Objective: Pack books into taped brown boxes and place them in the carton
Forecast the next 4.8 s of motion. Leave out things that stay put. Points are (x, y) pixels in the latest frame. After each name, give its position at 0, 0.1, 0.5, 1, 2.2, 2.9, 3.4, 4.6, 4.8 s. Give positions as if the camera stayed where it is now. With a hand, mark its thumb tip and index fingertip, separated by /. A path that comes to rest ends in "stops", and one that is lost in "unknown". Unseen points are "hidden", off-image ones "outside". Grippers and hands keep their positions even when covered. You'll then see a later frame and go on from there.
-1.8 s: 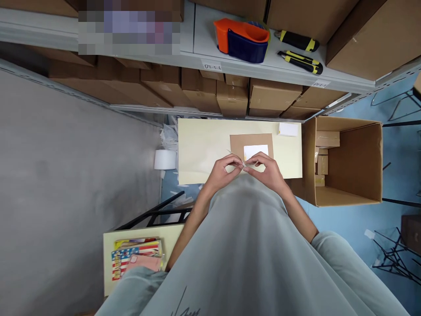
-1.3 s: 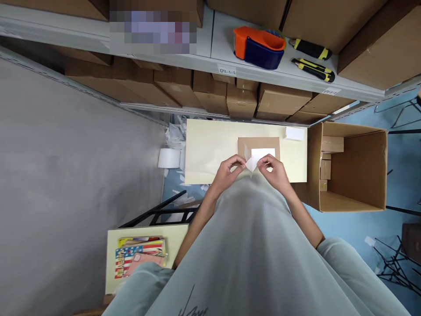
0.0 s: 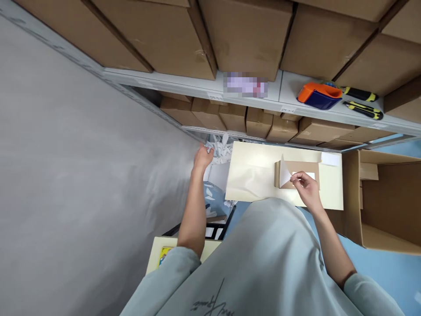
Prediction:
white shipping label: (285, 172) (285, 169) (292, 167) (309, 172) (325, 171) (311, 178) (308, 178) (298, 173) (298, 173)
left hand: (216, 150)/(210, 146) (238, 155)/(235, 154) (293, 168)/(287, 172) (312, 173)/(303, 176) (296, 172)/(297, 173) (312, 179)/(304, 181) (314, 184)/(311, 189) (306, 177)/(305, 182) (306, 177)/(305, 181)
right hand: (291, 177)/(290, 180) (294, 176)/(293, 180) (298, 183)/(295, 185) (323, 175)/(319, 178) (336, 174)/(334, 176) (323, 179)/(321, 181) (316, 173)/(318, 174) (301, 166)/(302, 168) (300, 166)/(301, 168)

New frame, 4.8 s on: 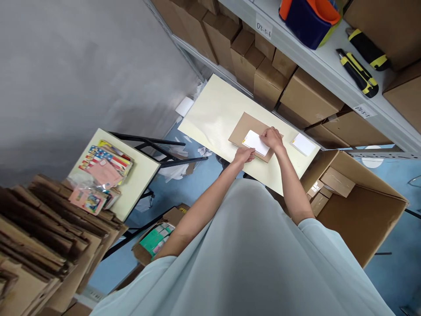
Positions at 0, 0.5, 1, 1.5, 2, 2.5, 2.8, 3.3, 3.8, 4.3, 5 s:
left hand: (258, 148)/(254, 151) (251, 145)/(254, 151) (251, 147)/(252, 154) (251, 144)/(257, 139) (245, 145)/(254, 136) (243, 142)/(252, 131) (246, 151)/(256, 146) (250, 158)/(258, 147) (249, 152)/(258, 147) (251, 146)/(252, 146) (247, 146)/(251, 148)
right hand: (262, 136)/(262, 139) (260, 137)/(262, 139) (259, 139)/(261, 139) (257, 146)/(260, 139) (255, 152)/(266, 146) (265, 155)/(275, 148) (254, 152)/(262, 143) (256, 154)/(260, 143) (259, 153)/(262, 143) (260, 153)/(261, 144) (260, 156)/(260, 145)

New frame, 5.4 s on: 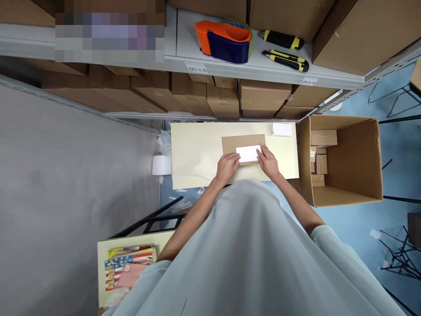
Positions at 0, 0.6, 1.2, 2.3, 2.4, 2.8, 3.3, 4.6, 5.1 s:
small brown cardboard box: (244, 149) (244, 148) (232, 140) stops
white shipping label: (249, 154) (248, 149) (236, 144) stops
orange and blue tape dispenser: (224, 41) (224, 41) (224, 41) (223, 41) (225, 40) (233, 87) (252, 150) (260, 165) (277, 172)
left hand: (237, 160)/(242, 156) (227, 160)/(226, 152) (215, 155)/(215, 146) (223, 68)/(227, 32) (223, 69)/(227, 31) (223, 113)/(225, 101) (245, 162)/(246, 156) (251, 157)/(251, 160) (238, 166)/(238, 169)
right hand: (258, 157)/(256, 149) (261, 157)/(261, 153) (248, 151)/(249, 147) unknown

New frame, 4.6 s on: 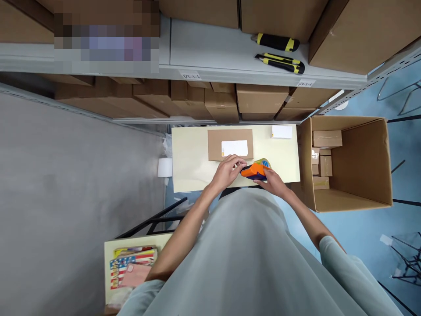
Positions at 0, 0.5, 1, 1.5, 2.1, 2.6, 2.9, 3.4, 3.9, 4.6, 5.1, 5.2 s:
small brown cardboard box: (230, 145) (230, 145) (230, 145) (230, 145) (227, 139) (238, 141) (240, 140) (242, 142) (245, 143) (250, 153) stops
white shipping label: (234, 147) (234, 147) (234, 147) (234, 147) (231, 144) (237, 147) (238, 141) (240, 141) (242, 142) (245, 150) stops
orange and blue tape dispenser: (256, 171) (276, 176) (273, 156) (269, 154) (269, 154) (260, 169) (261, 168) (279, 169) (271, 152) (261, 175) (290, 167) (293, 157)
left hand: (245, 163)/(246, 166) (235, 172)/(235, 174) (236, 162)/(236, 163) (234, 157)/(224, 157) (236, 148)/(237, 153) (236, 145)/(220, 138) (247, 139)/(236, 134) unknown
right hand: (253, 180)/(256, 173) (275, 184)/(279, 182) (271, 163)/(275, 156) (267, 161)/(272, 157) (267, 161)/(270, 156) (261, 176)/(261, 172) (265, 172)/(263, 171) (279, 175)/(281, 171) (272, 158)/(272, 153) (268, 179)/(262, 175) (292, 172)/(291, 168) (294, 163)/(293, 160)

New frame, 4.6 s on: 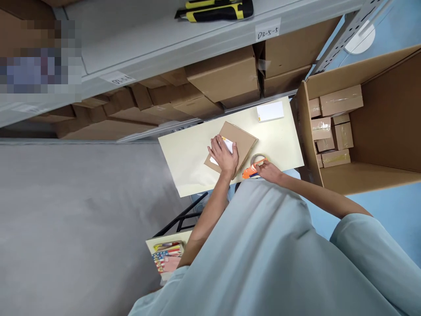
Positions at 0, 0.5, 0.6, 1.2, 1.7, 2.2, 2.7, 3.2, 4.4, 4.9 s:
small brown cardboard box: (232, 149) (232, 151) (234, 151) (221, 155) (222, 152) (223, 152) (224, 152) (197, 158) (188, 171) (221, 156)
white shipping label: (224, 147) (226, 148) (227, 148) (211, 152) (213, 147) (216, 148) (216, 147) (186, 152) (178, 167) (215, 150)
orange and blue tape dispenser: (255, 169) (288, 153) (290, 140) (265, 156) (263, 169) (283, 149) (276, 135) (251, 126) (109, 13) (111, 12)
left hand: (234, 144)/(219, 135) (235, 144)/(220, 135) (235, 144)/(221, 135) (239, 142)/(233, 131) (247, 150)/(244, 138) (248, 152)/(245, 140) (249, 152)/(247, 140) (237, 151)/(234, 134) (169, 123)/(156, 96) (221, 161)/(214, 147)
right hand: (263, 171)/(257, 167) (291, 158)/(290, 154) (292, 147)/(291, 144) (268, 163)/(269, 158) (270, 170)/(264, 166) (283, 157)/(286, 152) (269, 143)/(275, 140) (250, 138)/(257, 124) (108, 28)/outside (256, 151)/(258, 146)

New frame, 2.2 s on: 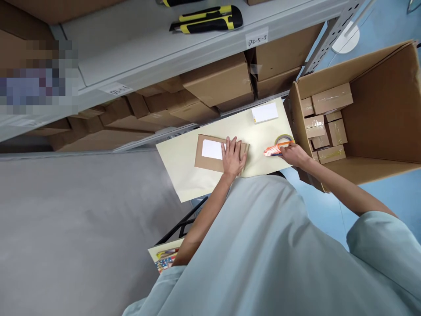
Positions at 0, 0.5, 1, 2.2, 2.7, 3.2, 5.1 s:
small brown cardboard box: (222, 154) (222, 154) (208, 157) (201, 167) (221, 157) (223, 155) (220, 152)
white shipping label: (214, 150) (215, 149) (199, 151) (196, 161) (215, 151) stops
orange and blue tape dispenser: (280, 147) (272, 135) (247, 128) (106, 29) stops
left hand: (245, 152)/(242, 141) (246, 152)/(243, 141) (234, 152)/(230, 136) (168, 129)/(154, 104) (220, 163)/(212, 150) (236, 157)/(238, 146) unknown
right hand: (280, 156)/(283, 150) (265, 143)/(271, 139) (246, 139)/(252, 125) (106, 44)/(101, 14) (254, 151)/(255, 146) (240, 169)/(236, 169) (241, 153)/(241, 150)

